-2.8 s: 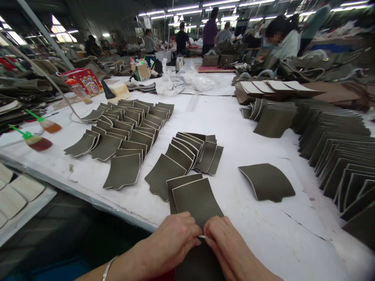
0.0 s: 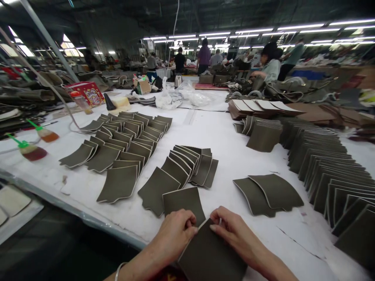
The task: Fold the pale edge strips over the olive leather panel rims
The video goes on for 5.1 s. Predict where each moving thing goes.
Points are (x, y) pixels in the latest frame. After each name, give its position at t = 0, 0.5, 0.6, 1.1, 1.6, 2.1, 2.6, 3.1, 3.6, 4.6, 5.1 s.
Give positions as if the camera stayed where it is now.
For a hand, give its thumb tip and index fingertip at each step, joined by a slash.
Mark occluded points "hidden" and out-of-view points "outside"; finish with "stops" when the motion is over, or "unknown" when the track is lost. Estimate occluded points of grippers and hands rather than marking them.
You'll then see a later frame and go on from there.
olive leather panel: (211, 256) (206, 259) (205, 262) (200, 270) outside (199, 266) outside outside outside outside (213, 275)
left hand: (194, 231)/(197, 231) (205, 237)/(199, 242) (203, 242)/(199, 246) (210, 244)/(201, 246) (202, 255)/(202, 256) (199, 221)/(198, 228) (203, 259)/(197, 263) (193, 258)/(187, 269) (204, 263)/(200, 276) (206, 262)/(202, 273) (200, 253)/(195, 269)
right hand: (214, 226)/(214, 228) (220, 227)/(221, 234) (219, 231)/(222, 240) (214, 253)/(203, 244) (209, 254)/(210, 262) (212, 269)/(223, 279) (216, 260)/(211, 264) (215, 256)/(211, 268) (220, 262)/(213, 276) (232, 266)/outside unknown

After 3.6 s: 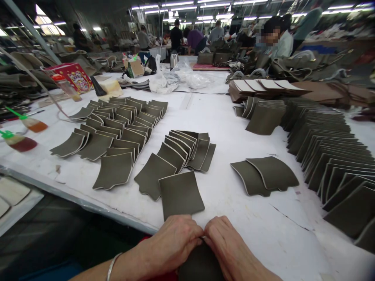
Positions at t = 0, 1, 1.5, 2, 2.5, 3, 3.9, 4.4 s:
olive leather panel: (200, 264) (209, 264) (207, 249) (252, 224) (279, 172) stops
olive leather panel: (180, 195) (180, 195) (180, 195) (187, 196) (184, 199) (194, 226) (189, 242) (191, 242)
left hand: (200, 240)/(197, 251) (202, 239)/(198, 248) (196, 232)/(191, 245) (185, 195)/(185, 189) (170, 190)/(172, 184) (187, 207)/(188, 211) (189, 220)/(188, 222) (189, 218)/(187, 222)
right hand: (216, 238)/(209, 251) (227, 242)/(230, 256) unknown

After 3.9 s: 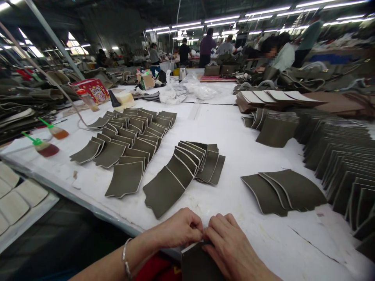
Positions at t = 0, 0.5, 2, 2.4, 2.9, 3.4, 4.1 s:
olive leather panel: (199, 263) (201, 264) (200, 273) (206, 279) (211, 280) (214, 280) (214, 274)
left hand: (199, 238)/(198, 240) (199, 236)/(196, 240) (191, 255)/(190, 264) (203, 257)/(205, 271) (207, 256)/(203, 269) (204, 257)/(195, 264) (207, 243)/(209, 242)
right hand: (207, 242)/(206, 244) (208, 239)/(206, 239) (216, 248)/(214, 259) (218, 253)/(218, 262) (223, 256)/(228, 271) (236, 257)/(246, 275) (233, 253)/(242, 269)

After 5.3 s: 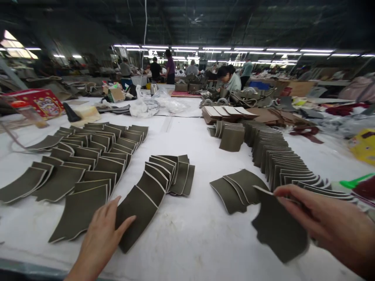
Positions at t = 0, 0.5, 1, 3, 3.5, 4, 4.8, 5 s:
olive leather panel: (136, 216) (145, 231) (177, 268) hidden hidden outside outside outside
left hand: (133, 215)/(124, 201) (139, 216)/(139, 219) (169, 240)/(167, 251) unknown

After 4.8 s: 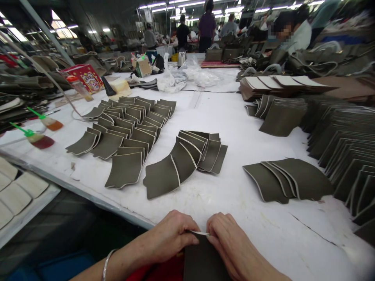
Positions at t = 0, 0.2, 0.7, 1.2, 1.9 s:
olive leather panel: (203, 258) (204, 259) (207, 261) (215, 264) (226, 270)
left hand: (197, 244)/(195, 251) (200, 243)/(203, 250) (204, 240)/(206, 245) (204, 236)/(205, 249) (222, 247)/(217, 251)
right hand: (215, 234)/(213, 245) (215, 232)/(213, 245) (215, 234)/(217, 248) (214, 238)/(217, 246) (233, 243)/(241, 259)

